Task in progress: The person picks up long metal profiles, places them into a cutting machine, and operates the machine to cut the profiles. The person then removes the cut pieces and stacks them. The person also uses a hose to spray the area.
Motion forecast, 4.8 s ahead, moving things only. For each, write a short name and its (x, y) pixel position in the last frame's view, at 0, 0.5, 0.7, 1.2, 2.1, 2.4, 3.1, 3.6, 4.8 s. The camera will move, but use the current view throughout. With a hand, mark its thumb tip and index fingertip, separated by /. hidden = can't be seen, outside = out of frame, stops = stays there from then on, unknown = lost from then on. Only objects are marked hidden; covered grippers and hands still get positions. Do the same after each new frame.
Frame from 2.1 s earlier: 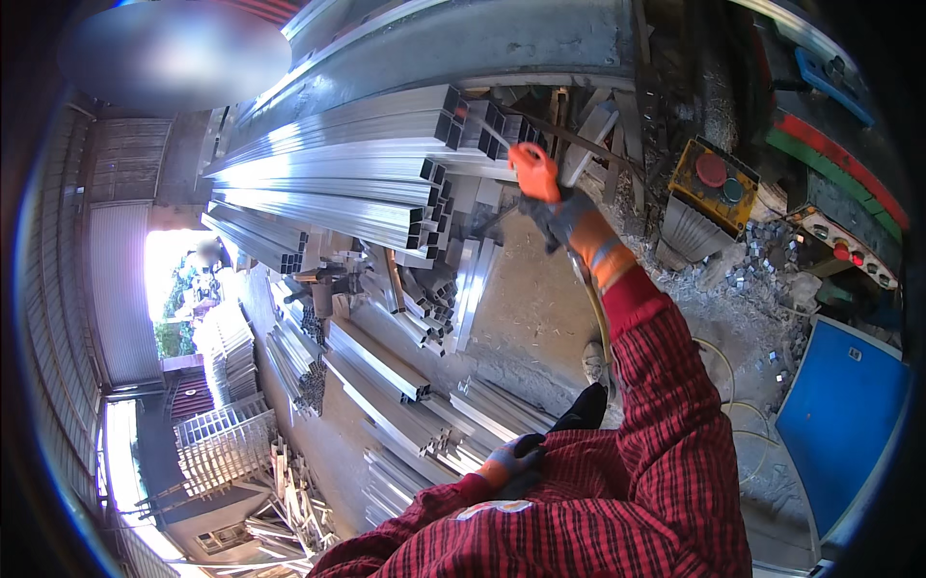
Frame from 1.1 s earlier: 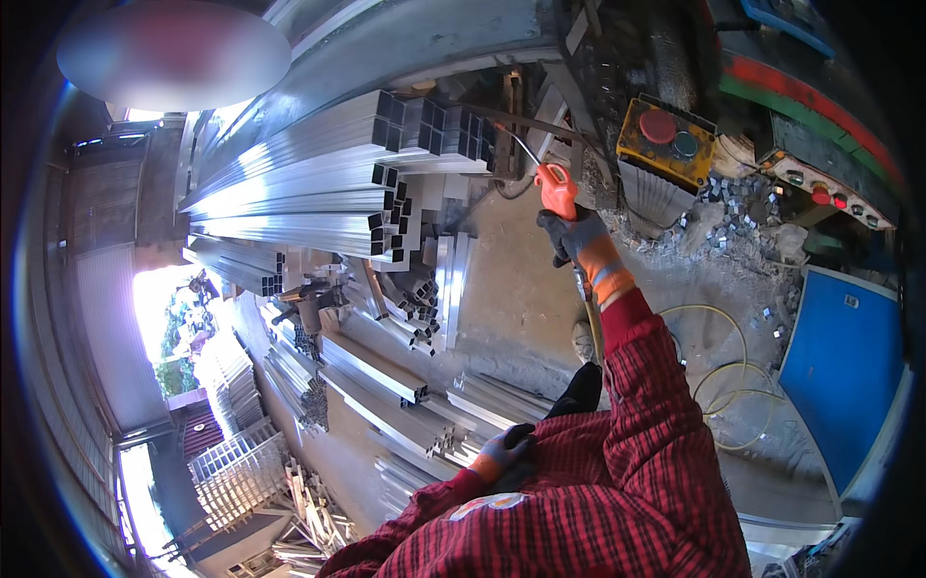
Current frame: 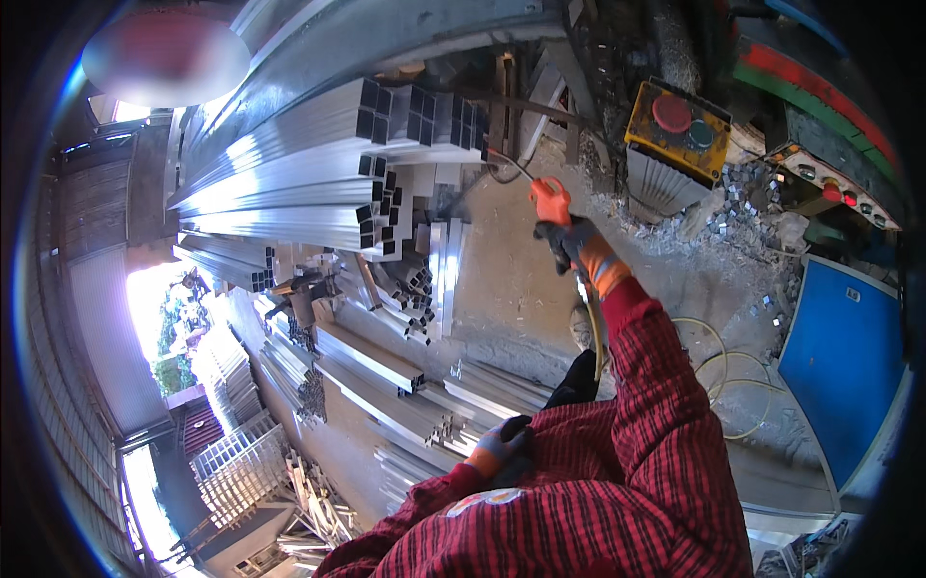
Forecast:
orange air blow gun with hose: (551, 201) (483, 237) (457, 232) (453, 234) (449, 268) (436, 256) (463, 218) (619, 341) hidden
left hand: (530, 433)/(530, 418) (533, 436)/(534, 420) (522, 437)/(523, 423) (517, 436)/(519, 423) (512, 435)/(514, 424) (508, 434)/(510, 421) (507, 435)/(508, 420) (544, 429)/(548, 415) (697, 456)/(697, 434)
right hand: (538, 223)/(537, 232) (473, 263)/(477, 263) (454, 258)/(460, 264) (451, 261)/(457, 265) (444, 293)/(451, 295) (429, 284)/(441, 285) (451, 242)/(459, 248) (612, 354)/(613, 341) unknown

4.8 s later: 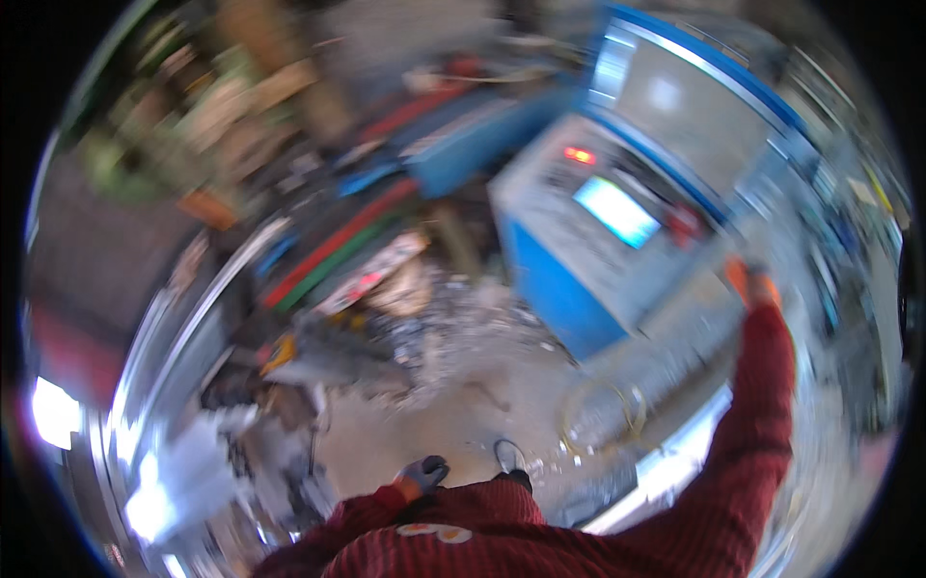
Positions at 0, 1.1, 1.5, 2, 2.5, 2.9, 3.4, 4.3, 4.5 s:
aluminum profile with square holes: hidden (187, 343) (187, 343) (187, 343) (173, 390) (169, 388) (173, 393) (220, 384) (220, 391)
left hand: (445, 470)/(443, 461) (439, 462)/(436, 460) (388, 452)/(390, 449) (214, 393)/(208, 382) (220, 330)/(208, 314) (214, 334)/(209, 319) (208, 343)/(205, 331) (168, 396)/(164, 379) (175, 405)/(166, 387)
right hand: (744, 263)/(736, 266) (755, 240)/(753, 235) (516, 321)/(514, 306) (262, 332)/(264, 324) (235, 282)/(229, 264) (229, 283)/(227, 268) (244, 285)/(240, 270) (188, 356)/(189, 340) (187, 361)/(186, 345)

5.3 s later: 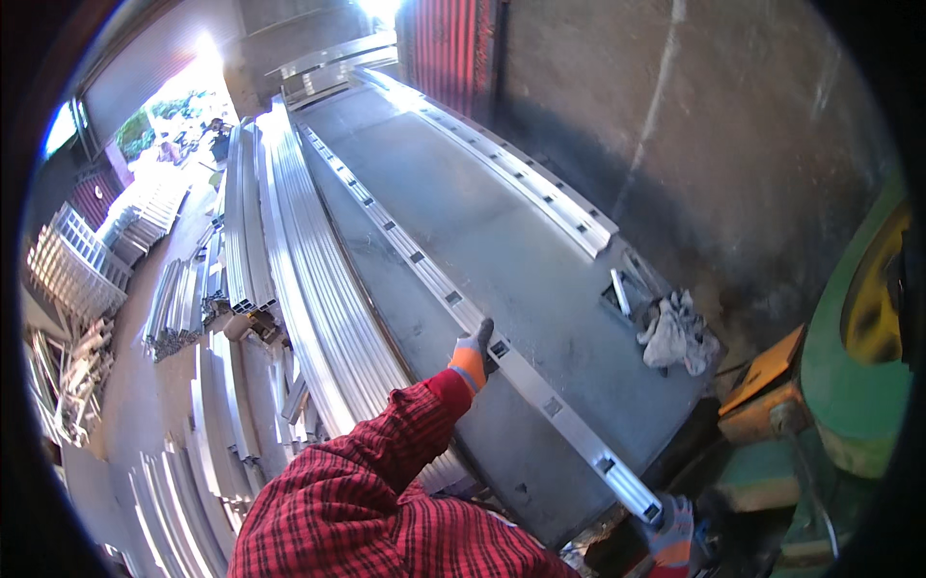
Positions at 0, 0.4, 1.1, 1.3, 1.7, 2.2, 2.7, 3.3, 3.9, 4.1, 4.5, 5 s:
aluminum profile with square holes: (451, 299) (474, 215) (501, 164) (485, 155) (519, 173) (541, 189) (546, 183) (536, 178) (485, 145) (509, 163) (532, 173) (536, 171)
left hand: (494, 321)/(497, 330) (512, 245)/(510, 248) (512, 142)/(503, 147) (498, 141)/(490, 139) (526, 187)/(532, 183) (556, 220)/(558, 215) (576, 225)/(570, 220) (591, 237)/(582, 231) (619, 246)/(594, 239) (613, 251)/(605, 249) (612, 269)/(600, 250) (600, 267)/(591, 246)
right hand: (644, 522)/(665, 498) (658, 454)/(681, 436) (623, 294)/(643, 271) (608, 259)/(623, 241) (616, 244)/(633, 229) (638, 254)/(651, 238) (616, 263)/(634, 258) (618, 232)/(623, 234) (627, 239)/(631, 241) (628, 243)/(629, 243) (629, 246)/(633, 243) (634, 282)/(645, 267)

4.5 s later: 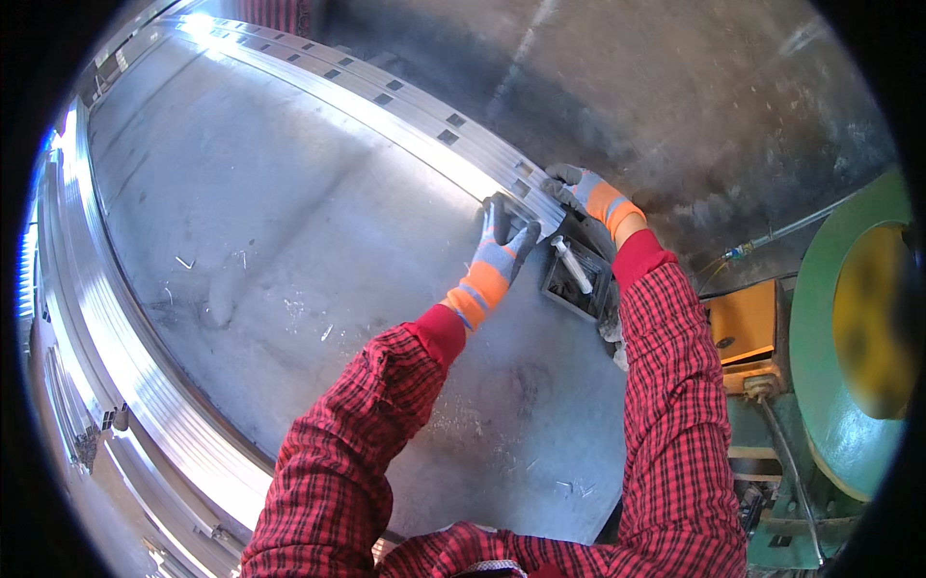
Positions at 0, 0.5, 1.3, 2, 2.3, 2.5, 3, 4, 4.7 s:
aluminum profile with square holes: (391, 123) (379, 116) (351, 92) stops
plain ribbed aluminum profile: hidden hidden hidden (176, 480) (176, 480) (176, 480) (185, 482) (169, 530) (103, 496)
left hand: (531, 230)/(502, 197) (509, 228)/(487, 193) (540, 252)/(520, 230) (249, 550)/(247, 541) (278, 533)/(282, 520) (266, 523)/(278, 509) (277, 519)/(285, 504) (192, 480)/(212, 472) (118, 452)/(141, 428)
right hand: (548, 188)/(548, 178) (551, 228)/(560, 202) (583, 278)/(582, 246) (547, 567)/(537, 550) outside outside (374, 541)/(378, 521) outside outside/(289, 571)

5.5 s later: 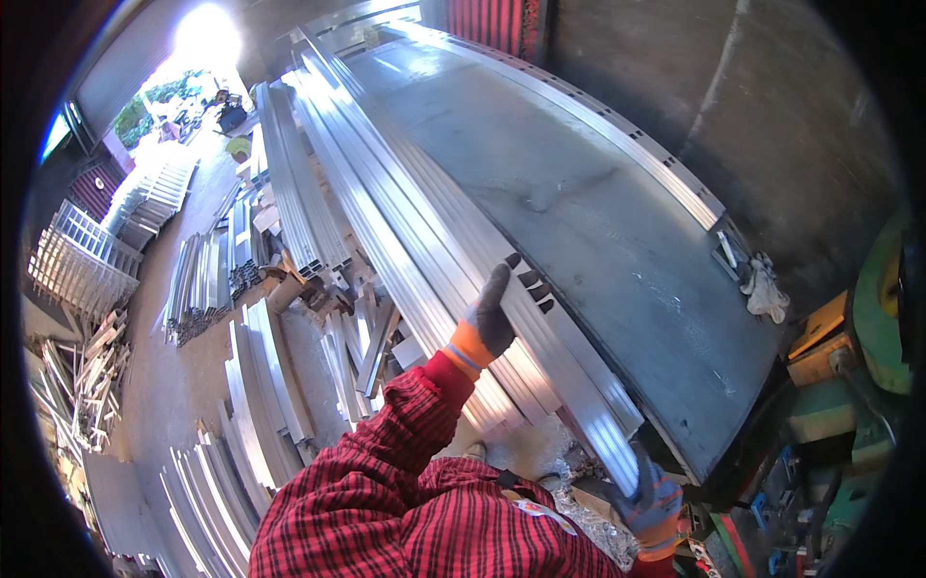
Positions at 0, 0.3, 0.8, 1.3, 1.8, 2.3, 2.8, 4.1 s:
plain ribbed aluminum profile: (470, 246) (623, 303) (713, 335) (750, 280) (711, 297) (708, 332) stops
left hand: (498, 267)/(519, 257) (596, 293)/(616, 292) (644, 304)/(658, 286) (659, 246)/(686, 217) (630, 246)/(652, 226) (646, 293)/(671, 280) (655, 300)/(681, 289) (657, 294)/(680, 283)
right hand: (605, 492)/(638, 444) (679, 505)/(708, 471) (731, 479)/(753, 452) (793, 463)/(813, 438) (757, 413)/(774, 392) (730, 405)/(748, 389) stops

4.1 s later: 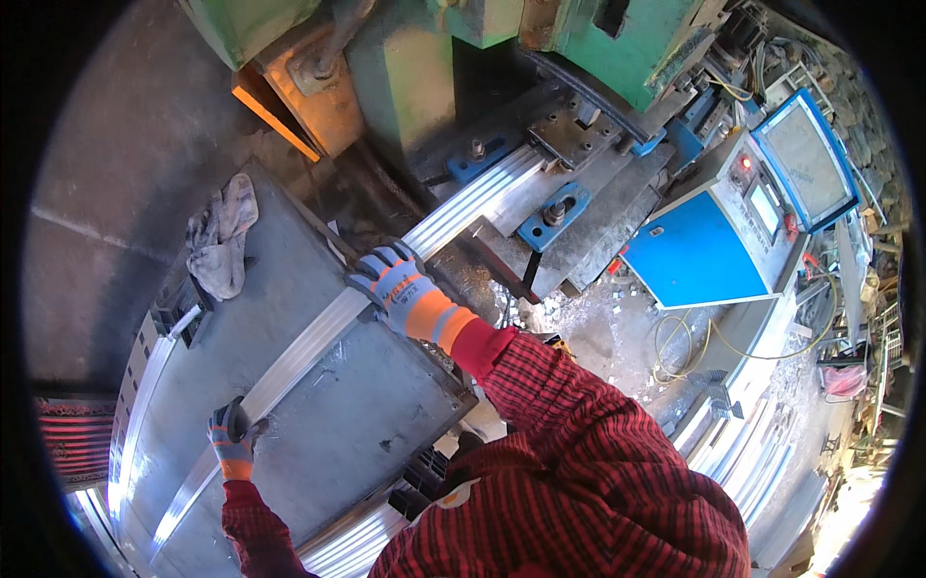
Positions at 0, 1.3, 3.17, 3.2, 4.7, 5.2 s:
plain ribbed aluminum profile: (287, 371) (303, 363) (333, 358) (337, 353) (286, 386) (293, 381)
left hand: (257, 425)/(236, 401) (270, 423)/(251, 396) (298, 416)/(277, 388) (303, 412)/(283, 383) (332, 384)/(292, 346) (323, 381)/(296, 346)
right hand: (375, 310)/(354, 280) (408, 297)/(383, 265) (406, 320)/(379, 287) (414, 309)/(386, 277) (364, 351)/(336, 312) (343, 354)/(318, 319)

